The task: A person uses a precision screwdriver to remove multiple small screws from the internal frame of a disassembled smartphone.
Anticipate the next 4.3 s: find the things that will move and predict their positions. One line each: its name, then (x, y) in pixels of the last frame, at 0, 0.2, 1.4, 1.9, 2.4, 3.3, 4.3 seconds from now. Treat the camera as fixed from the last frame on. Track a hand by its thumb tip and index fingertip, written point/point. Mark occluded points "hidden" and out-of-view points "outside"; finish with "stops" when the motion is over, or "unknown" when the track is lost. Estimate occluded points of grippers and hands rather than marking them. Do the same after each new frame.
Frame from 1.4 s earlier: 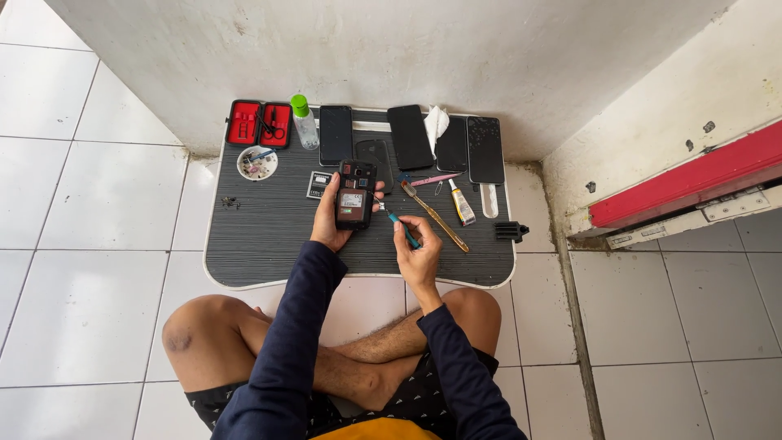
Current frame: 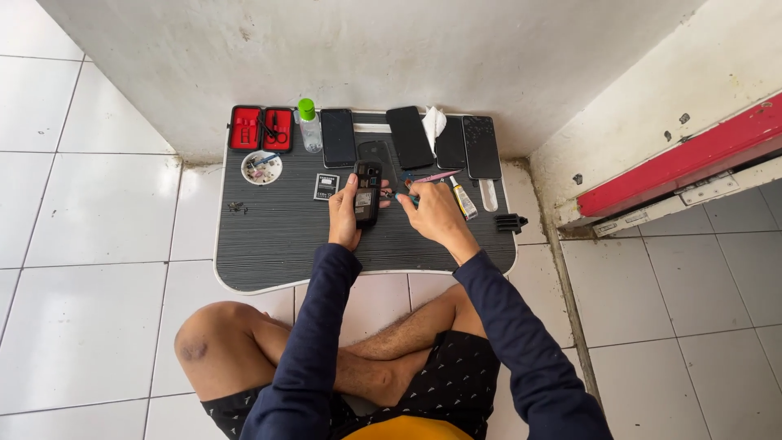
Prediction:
right hand: (403, 197)/(411, 207) (403, 200)/(410, 201) (405, 193)/(415, 197) (398, 201)/(410, 186) (401, 188)/(415, 202) (403, 202)/(409, 192) (397, 198)/(409, 189)

